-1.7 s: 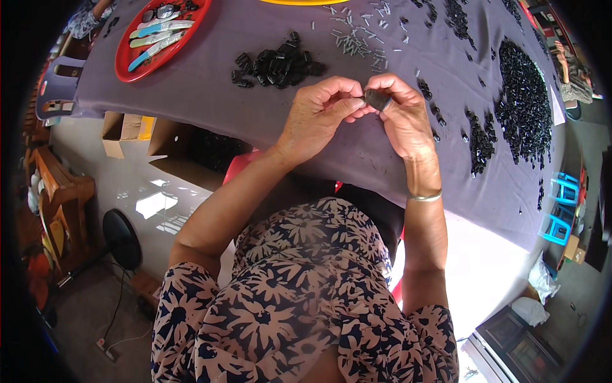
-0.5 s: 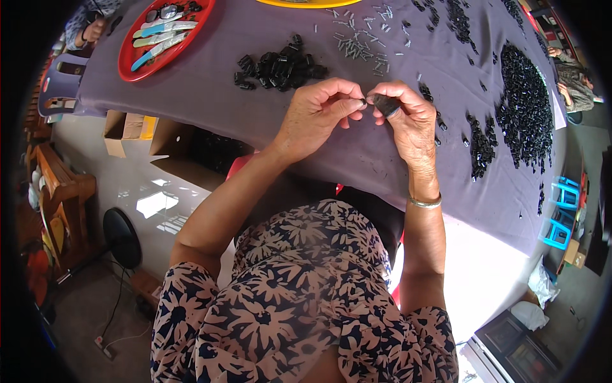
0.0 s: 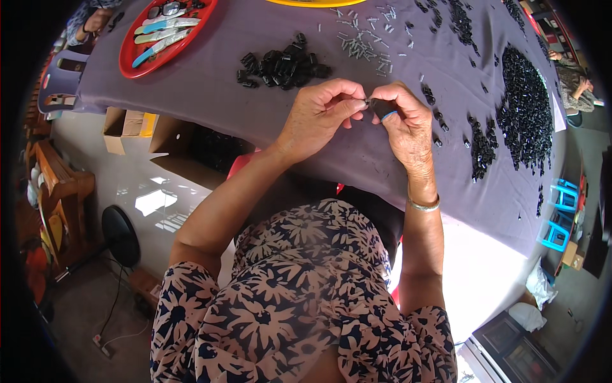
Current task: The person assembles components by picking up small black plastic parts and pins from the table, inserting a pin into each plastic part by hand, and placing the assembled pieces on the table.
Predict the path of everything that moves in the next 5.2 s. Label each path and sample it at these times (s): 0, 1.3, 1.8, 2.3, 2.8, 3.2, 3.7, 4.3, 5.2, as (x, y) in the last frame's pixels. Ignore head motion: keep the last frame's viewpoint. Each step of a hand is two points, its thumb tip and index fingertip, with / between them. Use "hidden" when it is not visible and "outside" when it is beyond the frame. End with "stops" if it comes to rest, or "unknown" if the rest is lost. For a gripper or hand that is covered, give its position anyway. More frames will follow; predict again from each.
small black plastic part: (366, 101) (365, 107) (367, 103) (369, 102) (364, 107) (363, 105) (369, 107) (374, 110) (371, 113)
small black plastic part: hidden hidden hidden hidden hidden hidden hidden (405, 117) (378, 110)
left hand: (361, 102)/(364, 100) (360, 108)/(362, 102) (360, 104)/(363, 98) (361, 102)/(366, 96) (362, 105)/(365, 100) (357, 102)/(363, 97) (365, 109)/(370, 105) (370, 114)/(374, 106) (368, 117)/(370, 86)
right hand: (380, 105)/(373, 97) (386, 114)/(376, 101) (388, 116)/(371, 100) (387, 111)/(377, 92) (376, 103)/(369, 97) (391, 114)/(374, 92) (448, 155)/(443, 134) (415, 121)/(413, 104) (390, 115)/(385, 102)

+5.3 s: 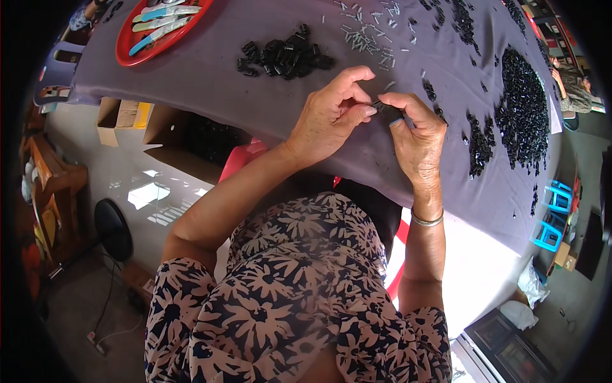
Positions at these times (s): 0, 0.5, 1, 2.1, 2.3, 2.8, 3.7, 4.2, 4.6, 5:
small black plastic part: (371, 107) (371, 121) (370, 133) hidden hidden hidden hidden hidden hidden hidden
small black plastic part: (379, 105) (377, 121) (373, 135) hidden hidden hidden hidden hidden hidden hidden
small black plastic part: hidden hidden hidden hidden hidden hidden hidden (372, 121) (366, 110) (361, 105)
small metal pin: (389, 85) (389, 85) (389, 85) (389, 85) (389, 85) (389, 85) (389, 85) (389, 85) (389, 91) (401, 105)
left hand: (369, 110)/(372, 79) (370, 127)/(387, 95) (366, 134)/(384, 88) (357, 117)/(365, 98) (327, 80)/(326, 68) (328, 79)/(332, 63) (365, 112)/(366, 105) (366, 127)/(372, 106) (363, 114)/(366, 98) (355, 110)/(364, 99)
right hand: (389, 109)/(385, 97) (397, 131)/(382, 114) (388, 139)/(378, 128) (405, 130)/(403, 123) (446, 112)/(450, 98) (456, 126)/(452, 106) (405, 128)/(396, 108) (389, 134)/(376, 115) (422, 123)/(402, 92) (433, 136)/(421, 112)

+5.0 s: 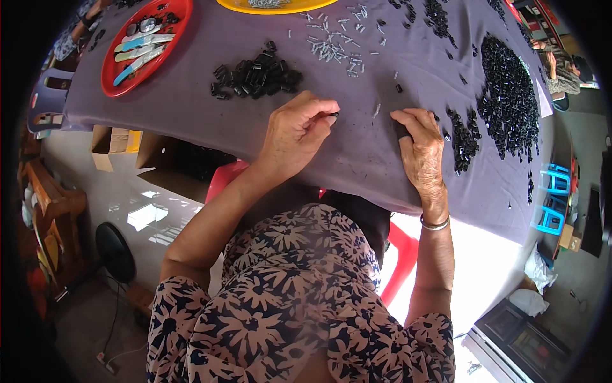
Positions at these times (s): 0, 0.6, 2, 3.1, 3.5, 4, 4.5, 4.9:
small metal pin: (377, 110) (377, 110) (377, 110) (349, 115) hidden hidden hidden hidden
left hand: (329, 121)/(336, 109) (328, 117)/(333, 107) (326, 118)/(334, 108) (334, 121)/(337, 93) (330, 116)/(327, 83) (325, 116)/(329, 92) (324, 118)/(329, 105) (331, 119)/(336, 113)
right hand: (413, 137)/(398, 115) (391, 112)/(369, 88) (421, 121)/(414, 106) (362, 114)/(350, 105) (354, 117)/(344, 102) (349, 119)/(339, 107) (347, 123)/(343, 102) (453, 144)/(449, 127)

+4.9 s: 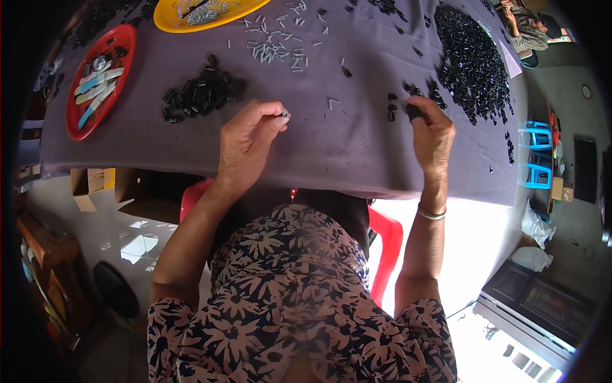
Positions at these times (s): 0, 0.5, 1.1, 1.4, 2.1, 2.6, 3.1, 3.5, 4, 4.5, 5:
small black plastic part: (285, 115) (291, 118) (293, 115) (294, 116) (291, 117) (291, 119) (298, 129) (299, 131) (294, 133) hidden hidden
small black plastic part: hidden hidden (336, 104) (304, 106) (299, 113) (295, 116) (301, 130) (302, 130) hidden hidden hidden
left hand: (281, 119)/(285, 112) (287, 123)/(285, 118) (291, 122)/(291, 111) (291, 123)/(290, 112) (290, 123)/(283, 95) (290, 125)/(281, 83) (294, 134)/(295, 101) (294, 136)/(293, 95) (294, 140)/(297, 103) (282, 131)/(285, 109) (239, 96)/(234, 79)
right hand: (417, 119)/(409, 102) (411, 114)/(397, 98) (346, 110)/(335, 95) (310, 109)/(305, 96) (313, 114)/(301, 103) (313, 116)/(296, 106) (324, 130)/(303, 121) (321, 126)/(309, 118) (299, 129)/(305, 133) (312, 132)/(302, 125) (401, 150)/(393, 179)

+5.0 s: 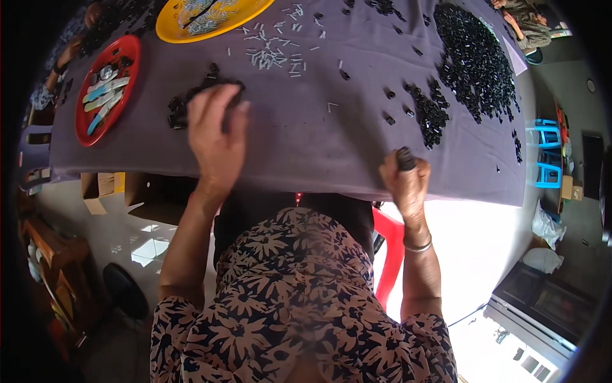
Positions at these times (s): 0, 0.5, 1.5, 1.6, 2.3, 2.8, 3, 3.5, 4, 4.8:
small metal pin: (331, 107) (331, 107) (331, 107) (331, 107) (336, 107) (325, 106) (304, 117) hidden hidden hidden
left hand: (241, 103)/(234, 87) (287, 126)/(273, 142) (285, 139)/(285, 124) (288, 137)/(289, 124) (292, 129)/(294, 119) (294, 126)/(294, 110) (295, 128)/(293, 103) (297, 132)/(292, 97) (288, 136)/(279, 89) (287, 130)/(290, 119)
right hand: (402, 151)/(395, 181) (367, 84)/(356, 72) (307, 137)/(298, 123) (316, 137)/(298, 122) (363, 109)/(348, 96) (340, 111)/(332, 102) (329, 120)/(313, 111) (324, 122)/(306, 114) (303, 123)/(292, 119) (420, 126)/(412, 110)

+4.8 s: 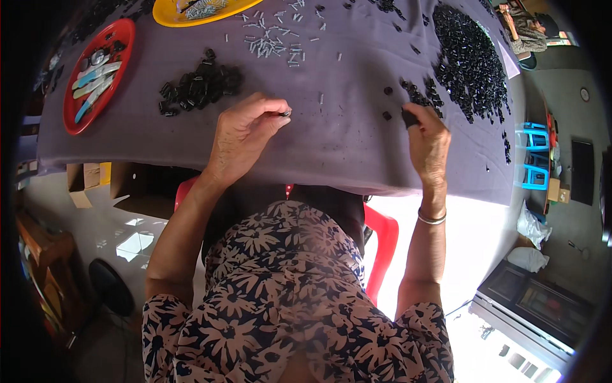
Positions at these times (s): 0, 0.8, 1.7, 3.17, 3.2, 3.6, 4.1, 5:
small black plastic part: hidden (327, 100) (296, 109) hidden hidden hidden hidden hidden
left hand: (283, 120)/(287, 109) (289, 117)/(291, 107) (292, 119)/(286, 79) (289, 135)/(296, 98) (288, 136)/(295, 97) (279, 133)/(293, 100) (230, 95)/(228, 83) (268, 107)/(256, 127)
right hand: (416, 123)/(408, 106) (339, 111)/(325, 92) (325, 113)/(301, 95) (306, 125)/(289, 120) (304, 126)/(287, 120) (297, 126)/(284, 119) (369, 129)/(356, 120) (351, 15)/(336, 5)

